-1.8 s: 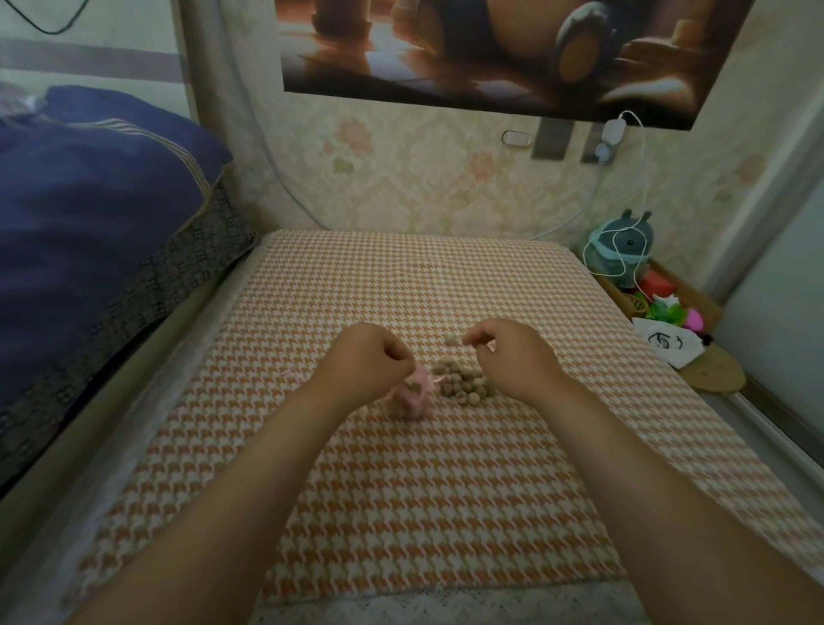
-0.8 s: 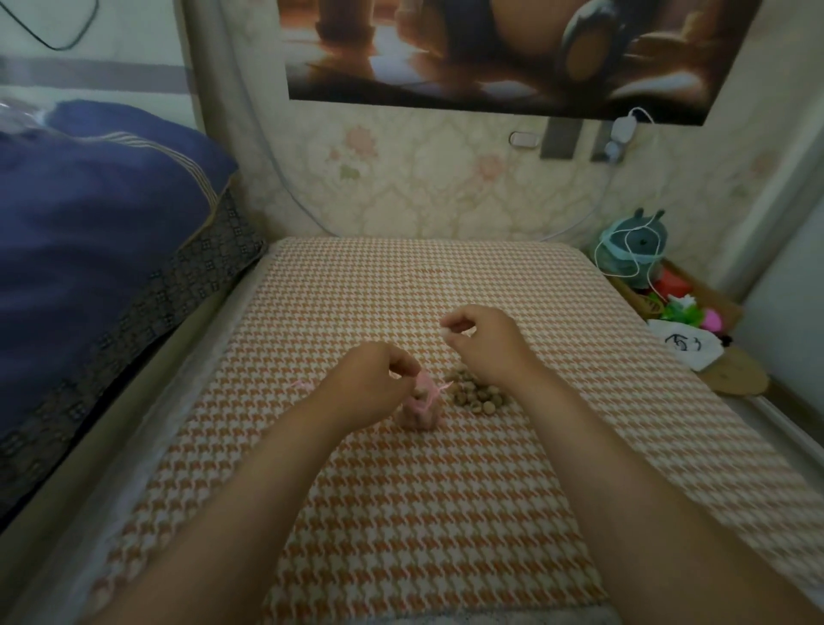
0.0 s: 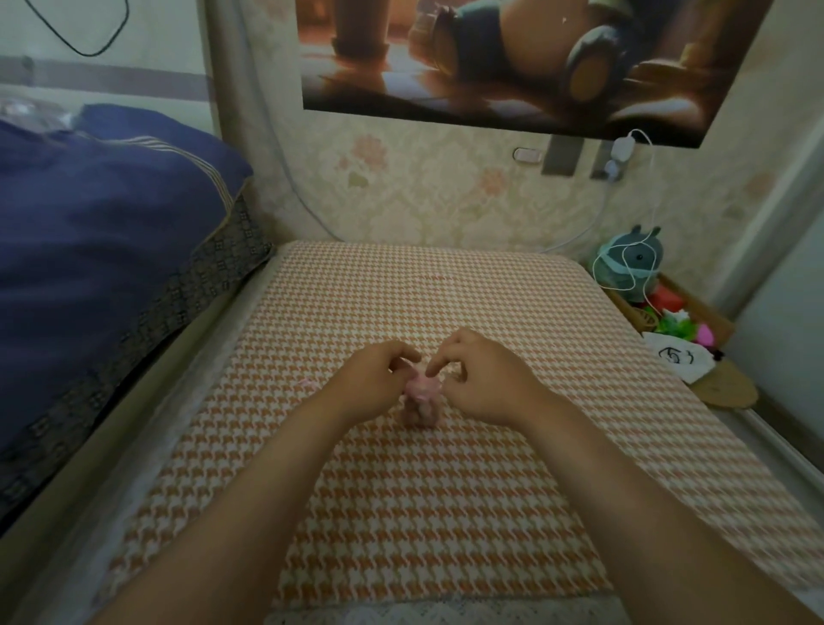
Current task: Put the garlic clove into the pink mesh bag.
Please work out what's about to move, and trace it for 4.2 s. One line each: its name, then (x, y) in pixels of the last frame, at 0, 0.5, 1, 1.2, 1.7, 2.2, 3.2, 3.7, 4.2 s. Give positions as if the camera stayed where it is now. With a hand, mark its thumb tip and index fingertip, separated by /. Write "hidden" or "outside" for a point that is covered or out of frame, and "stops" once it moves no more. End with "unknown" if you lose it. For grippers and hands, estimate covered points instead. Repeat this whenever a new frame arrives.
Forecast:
left hand: (404, 368)/(420, 358) (434, 417)/(431, 382) (440, 408)/(431, 382) (440, 402)/(430, 370) (437, 380)/(435, 371) (418, 370)/(429, 372) (439, 419)/(439, 366) (441, 410)/(438, 390) (427, 412)/(418, 393)
right hand: (436, 378)/(424, 373) (423, 388)/(408, 379) (431, 386)/(411, 382) (465, 357)/(442, 355) (481, 362)/(457, 345) (456, 369)/(452, 369) (437, 393)/(422, 382) (445, 386)/(427, 388) (445, 395)/(439, 396)

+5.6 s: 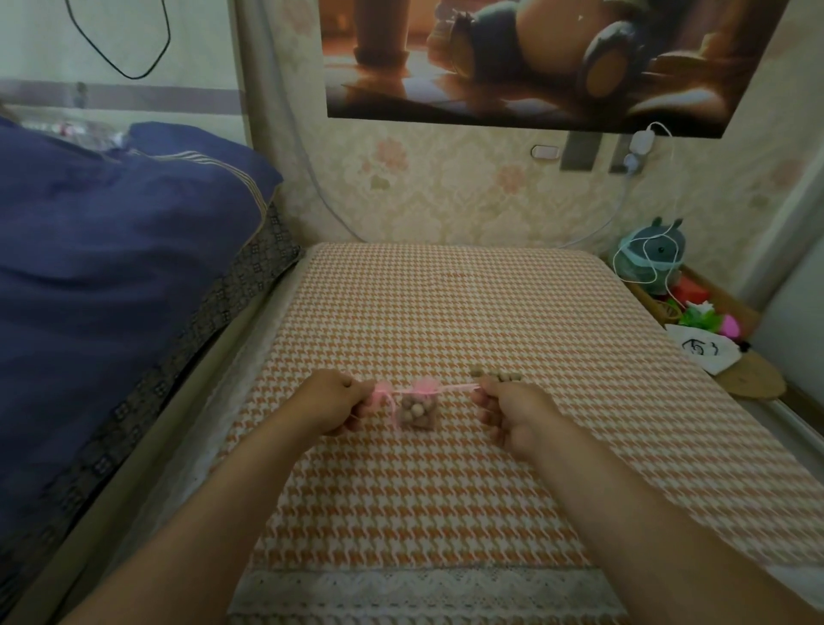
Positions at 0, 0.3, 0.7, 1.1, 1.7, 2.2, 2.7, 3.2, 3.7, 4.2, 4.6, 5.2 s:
pink mesh drawstring bag: (417, 406) (416, 406) (422, 412) (420, 430) (436, 445) (434, 440) (434, 436) (450, 445) (428, 427) (428, 423) (430, 422) (438, 422)
left hand: (369, 383)/(369, 409) (370, 374)/(374, 400) (372, 385)/(374, 411) (399, 377)/(418, 397) (437, 387)/(441, 411) (427, 378)/(438, 398) (441, 436)/(427, 414) (443, 462)/(447, 425) (423, 426)/(412, 414) (416, 412)/(412, 425) (413, 405)/(407, 428) (430, 389)/(435, 398)
right hand: (479, 383)/(470, 389) (476, 369)/(464, 373) (474, 385)/(468, 392) (454, 406)/(451, 420) (431, 376)/(430, 377) (421, 395)/(429, 413) (427, 402)/(427, 408) (423, 409)/(427, 405) (446, 408)/(452, 411) (428, 416)/(437, 421) (425, 403)/(437, 413) (435, 399)/(437, 407)

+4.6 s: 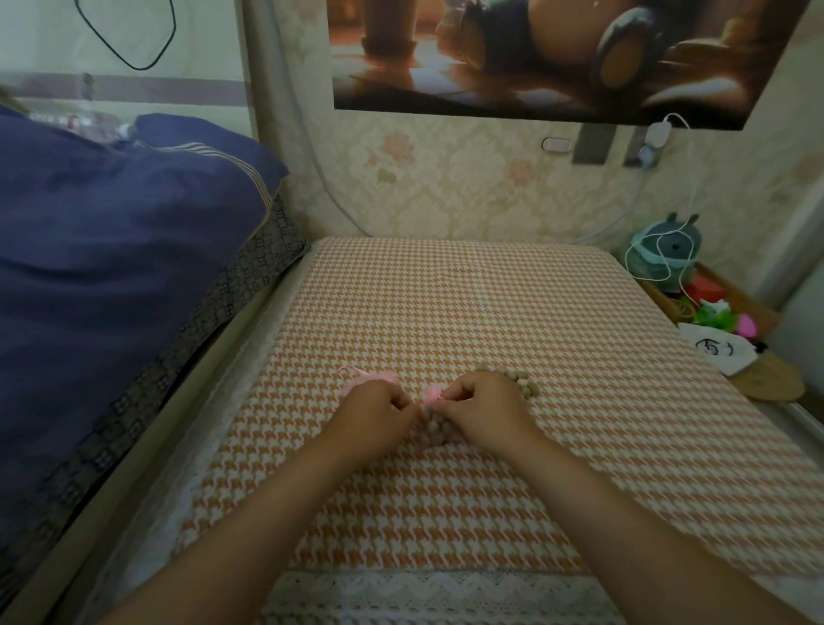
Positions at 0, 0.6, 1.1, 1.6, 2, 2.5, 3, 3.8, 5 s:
pink mesh drawstring bag: (434, 420) (442, 421) (448, 416) (452, 418) (454, 416) (452, 415) (454, 427) (461, 427) (461, 430)
left hand: (417, 403)/(410, 426) (434, 387)/(440, 395) (454, 397)/(449, 387) (453, 391)/(444, 351) (456, 392)/(451, 373) (445, 392)/(440, 379) (452, 396)/(445, 375) (458, 409)/(462, 399) (457, 409)/(458, 407)
right hand: (428, 401)/(441, 412) (439, 397)/(441, 405) (451, 390)/(448, 391) (452, 398)/(449, 396) (458, 387)/(456, 389) (463, 388)/(461, 386) (452, 401)/(444, 397) (465, 406)/(462, 410) (463, 405)/(458, 417)

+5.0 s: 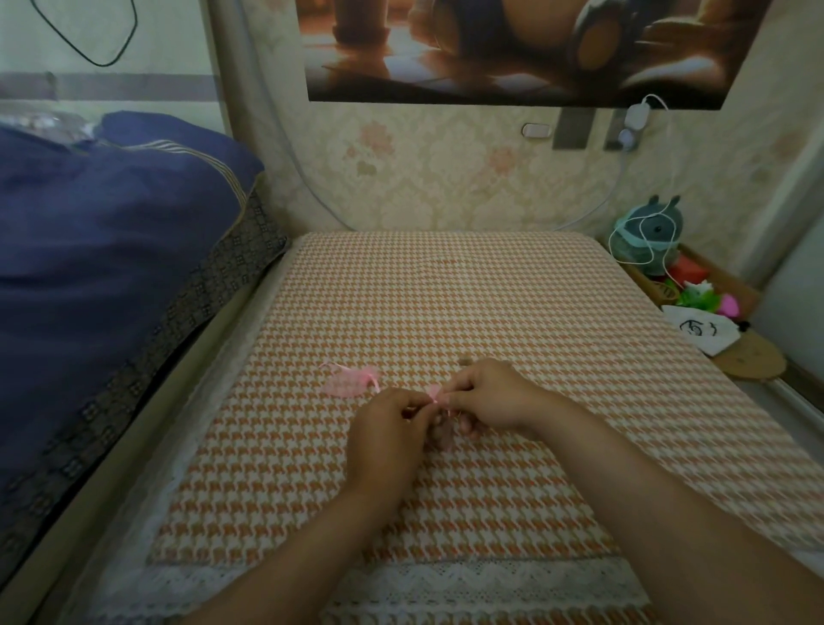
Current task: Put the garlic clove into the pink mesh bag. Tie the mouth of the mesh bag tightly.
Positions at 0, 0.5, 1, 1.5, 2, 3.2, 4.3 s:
pink mesh drawstring bag: (440, 421) (438, 418) (434, 420) (430, 414) (312, 394) hidden (290, 409)
pink mesh drawstring bag: (349, 383) (349, 383) (349, 383) (349, 383) (349, 383) (360, 382) (437, 397)
left hand: (435, 401)/(437, 399) (415, 397)/(419, 405) (406, 397)/(412, 408) (445, 425)/(425, 399) (329, 407)/(314, 386) (364, 387)/(362, 343) (422, 382)/(425, 388)
right hand: (442, 397)/(437, 409) (454, 399)/(456, 405) (449, 398)/(454, 409) (444, 401)/(436, 408) (336, 406)/(315, 402) (371, 384)/(372, 385) (452, 380)/(438, 380)

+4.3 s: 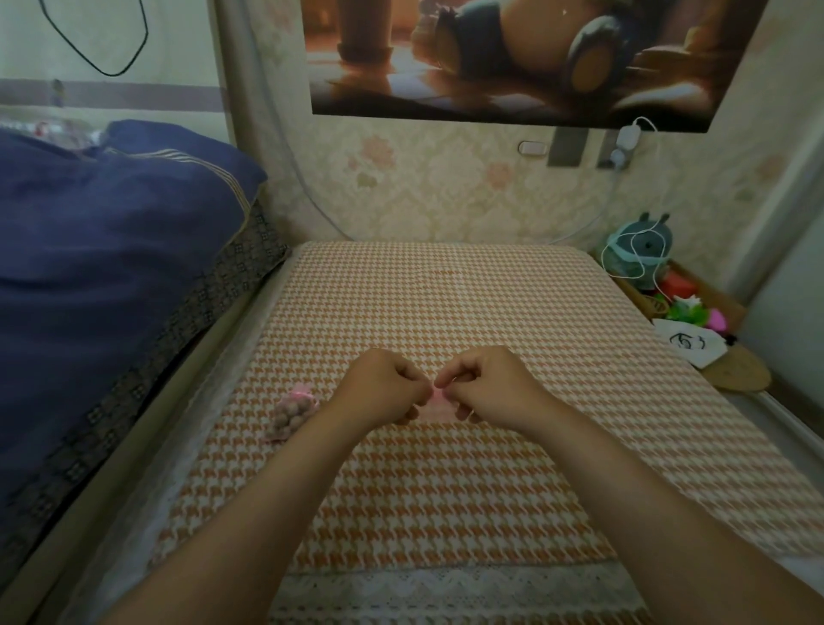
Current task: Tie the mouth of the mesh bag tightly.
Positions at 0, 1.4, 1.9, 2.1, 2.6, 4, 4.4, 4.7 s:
pink mesh drawstring bag: (438, 405) (439, 440) (454, 415) (461, 401) (469, 410) (435, 400) (427, 403) (423, 402)
left hand: (423, 389)/(426, 396) (438, 417)/(430, 413) (444, 363)/(423, 395) (443, 374)/(436, 394) (446, 385)/(437, 401) (429, 374)/(432, 384) (415, 378)/(429, 383) (416, 375)/(430, 378)
right hand: (452, 388)/(438, 388) (447, 427)/(456, 418) (509, 365)/(499, 352) (520, 386)/(508, 386) (494, 389)/(496, 385) (470, 357)/(457, 350) (457, 374)/(445, 370) (444, 346)/(441, 337)

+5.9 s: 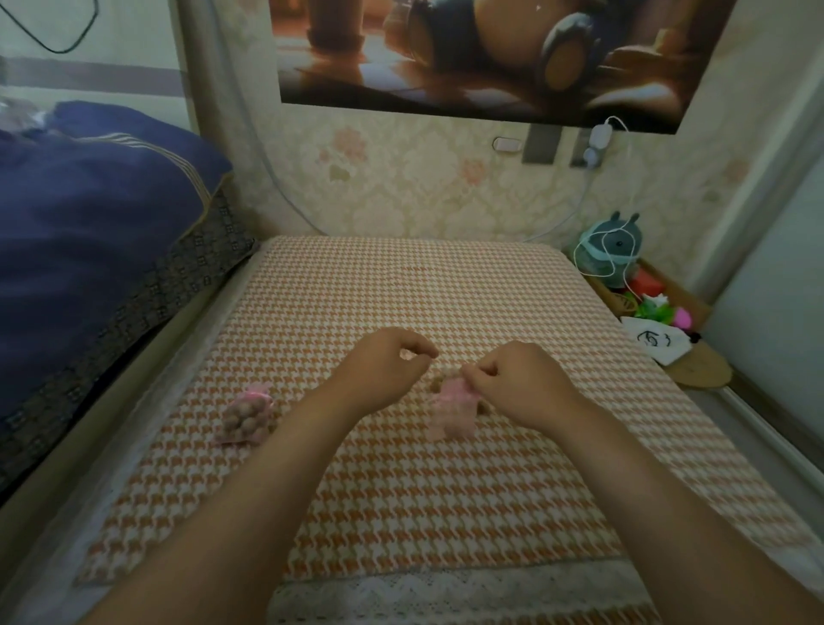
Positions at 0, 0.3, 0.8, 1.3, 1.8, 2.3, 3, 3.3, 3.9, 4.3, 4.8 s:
small garlic clove: hidden hidden hidden hidden hidden hidden hidden hidden (479, 395) (472, 348) (443, 371)
left hand: (430, 353)/(438, 352) (422, 371)/(433, 367) (453, 371)/(451, 365) (479, 387)/(476, 379) (438, 373)/(449, 360) (442, 386)/(441, 385) (470, 372)/(468, 373) (465, 364)/(451, 385) (439, 374)/(432, 390) (441, 375)/(446, 381) (437, 371)/(444, 373)
right hand: (462, 364)/(500, 399) (483, 378)/(478, 400) (484, 380)/(464, 389) (485, 387)/(468, 395) (490, 376)/(471, 384) (484, 374)/(465, 384) (486, 379)/(464, 385) (485, 375)/(463, 376) (480, 402)/(480, 403) (469, 352)/(466, 337) (439, 371)/(431, 366)

